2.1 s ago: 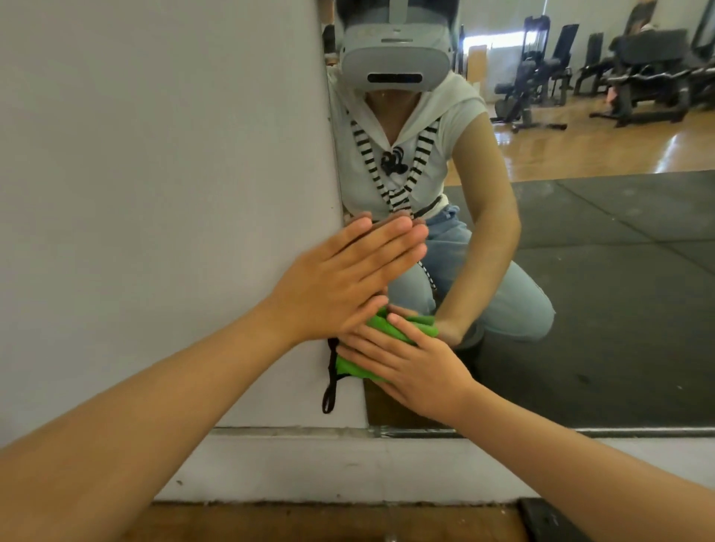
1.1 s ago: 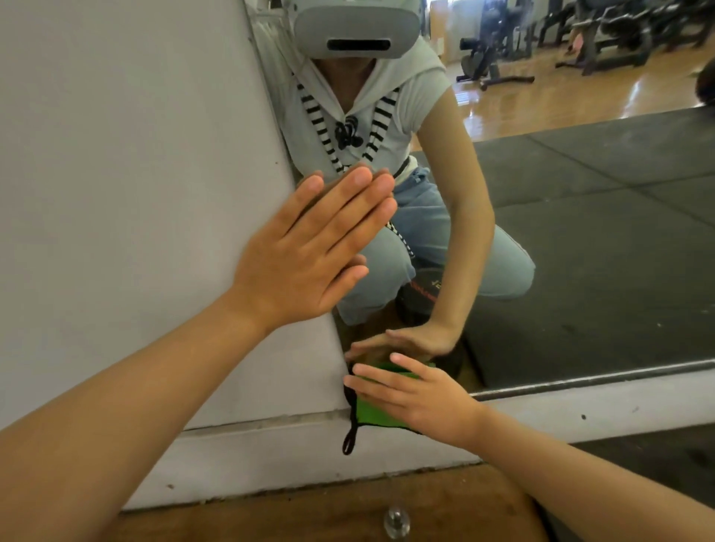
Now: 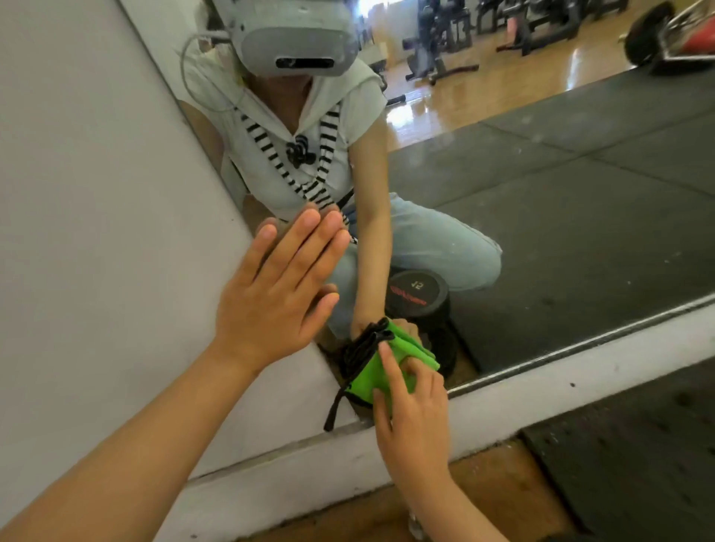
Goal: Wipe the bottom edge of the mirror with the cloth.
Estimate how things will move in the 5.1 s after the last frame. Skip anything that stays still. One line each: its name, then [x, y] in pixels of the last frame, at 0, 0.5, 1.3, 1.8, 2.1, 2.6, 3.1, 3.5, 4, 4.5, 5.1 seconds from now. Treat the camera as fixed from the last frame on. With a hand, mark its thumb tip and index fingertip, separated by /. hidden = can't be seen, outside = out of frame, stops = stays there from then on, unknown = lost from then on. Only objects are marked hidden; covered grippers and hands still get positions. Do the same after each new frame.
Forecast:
green and black cleaning cloth: [389, 367] [392, 358] hidden hidden hidden [445, 314] [441, 261] [474, 274] [500, 252] [476, 310] [470, 343]
left hand: [333, 279]/[339, 220] [334, 280]/[341, 219] [334, 282]/[340, 224] [330, 283]/[336, 224] [330, 284]/[336, 225] [329, 282]/[333, 222] [333, 282]/[333, 223] [332, 281]/[331, 221] [336, 289]/[332, 231] stops
right hand: [378, 389]/[386, 339] [382, 355]/[433, 352] unknown

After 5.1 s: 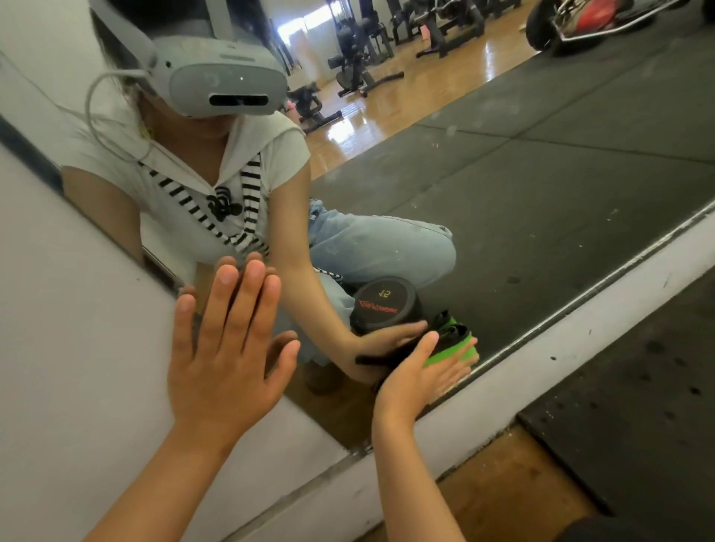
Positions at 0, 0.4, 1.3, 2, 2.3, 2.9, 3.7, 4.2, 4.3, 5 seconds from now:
green and black cleaning cloth: [445, 345] [461, 359] [461, 287] [461, 273] [462, 266] [437, 271] [378, 190] [449, 143] [459, 143] [453, 152]
left hand: [287, 326]/[264, 268] [291, 327]/[269, 267] [291, 327]/[270, 270] [291, 325]/[270, 268] [289, 326]/[268, 269] [290, 326]/[269, 267] [287, 327]/[266, 267] [397, 197]/[406, 86] [427, 171]/[455, 72] [435, 184]/[426, 100]
right hand: [436, 334]/[475, 338] [459, 349]/[489, 358] [446, 282]/[496, 260] unknown

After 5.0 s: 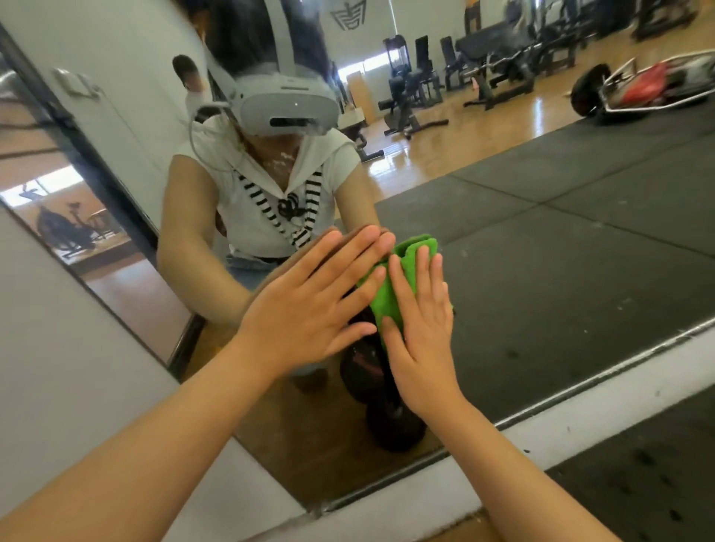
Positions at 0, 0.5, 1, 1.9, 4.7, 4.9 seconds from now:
green and black cleaning cloth: [402, 285] [414, 306] [416, 285] [449, 292] [489, 395] [499, 401]
left hand: [381, 311]/[384, 242] [374, 312]/[391, 244] [354, 315]/[369, 254] [369, 294]/[384, 235] [390, 283]/[409, 226] [389, 283]/[408, 225]
right hand: [385, 308]/[397, 249] [404, 311]/[438, 270] [396, 280]/[442, 243] [428, 283]/[477, 251] [482, 388]/[517, 386] [494, 390]/[523, 398]

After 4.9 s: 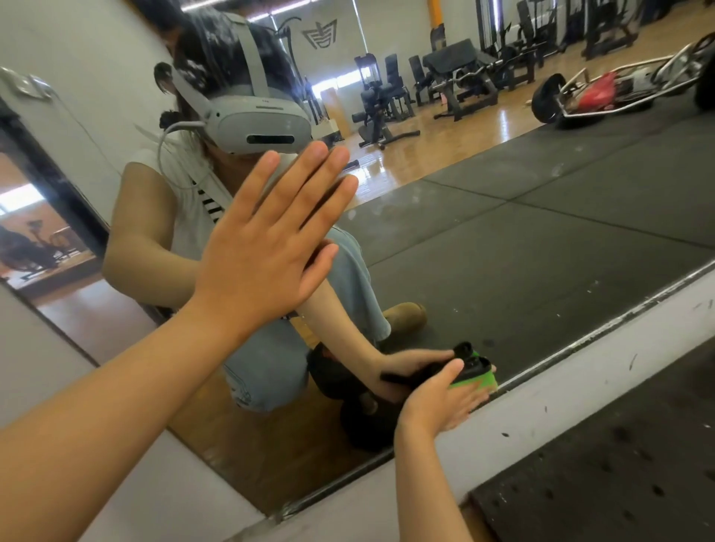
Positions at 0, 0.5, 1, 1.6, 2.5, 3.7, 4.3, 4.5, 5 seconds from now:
green and black cleaning cloth: [469, 375] [492, 375] [496, 343] [485, 302] [503, 250] [384, 123] [426, 101] [516, 125] [540, 148]
left hand: [333, 231]/[349, 159] [331, 229]/[345, 159] [332, 230]/[346, 160] [329, 227]/[343, 158] [329, 227]/[341, 160] [332, 228]/[312, 132] [330, 224]/[308, 138] stops
right hand: [463, 364]/[495, 372] [487, 365]/[516, 368] [489, 338]/[521, 334] [474, 297]/[514, 290] [488, 233]/[534, 240] [340, 128]/[380, 66] [378, 103]/[424, 35] [490, 113]/[551, 85] [521, 139]/[580, 112]

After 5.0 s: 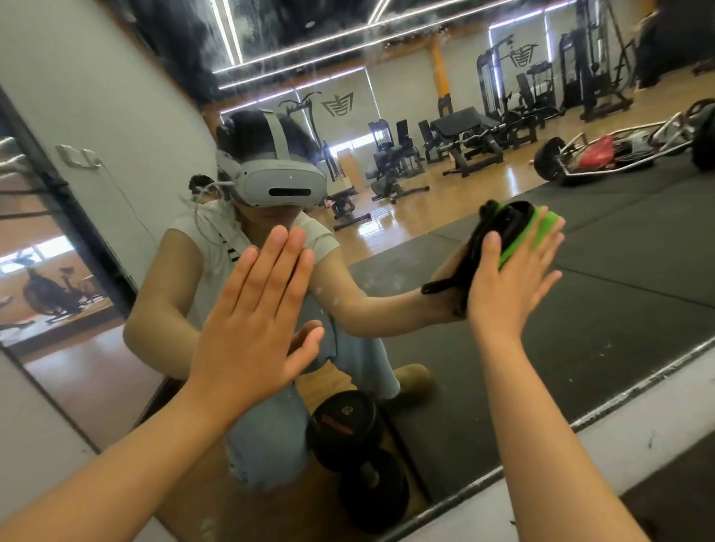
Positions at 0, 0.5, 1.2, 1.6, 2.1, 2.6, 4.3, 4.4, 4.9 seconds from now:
green and black cleaning cloth: [514, 237] [526, 239] [536, 233] [536, 265] [487, 278] [480, 296] [493, 375] [497, 393] [529, 341]
right hand: [494, 230]/[548, 206] [506, 237]/[556, 224] [527, 226]/[568, 221] [519, 263]/[567, 259] [470, 281]/[523, 265] [460, 291]/[513, 277] [478, 370]/[526, 378] [478, 383]/[528, 392] [518, 339]/[558, 340]

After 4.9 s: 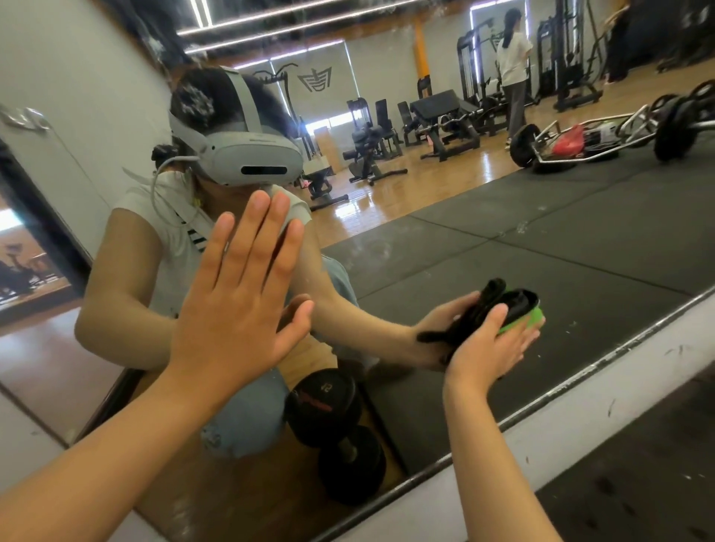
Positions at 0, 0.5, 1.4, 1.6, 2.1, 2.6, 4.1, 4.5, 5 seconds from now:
green and black cleaning cloth: [512, 314] [520, 325] [561, 291] [559, 310] [557, 259] [554, 187] [548, 74] [562, 77] [625, 47]
left hand: [305, 280]/[288, 204] [308, 282]/[290, 204] [379, 270]/[395, 206] [458, 214]/[486, 155] [479, 196]/[498, 133] [472, 187]/[485, 122] [463, 167]/[455, 95] [505, 120]/[512, 40] [508, 126]/[503, 42]
right hand: [503, 312]/[538, 313] [511, 318]/[546, 317] [553, 280]/[587, 280] [550, 311]/[578, 306] [530, 244]/[579, 231] [529, 183]/[566, 141] [527, 84]/[527, 31] [529, 107]/[547, 38] [577, 63]/[629, 3]

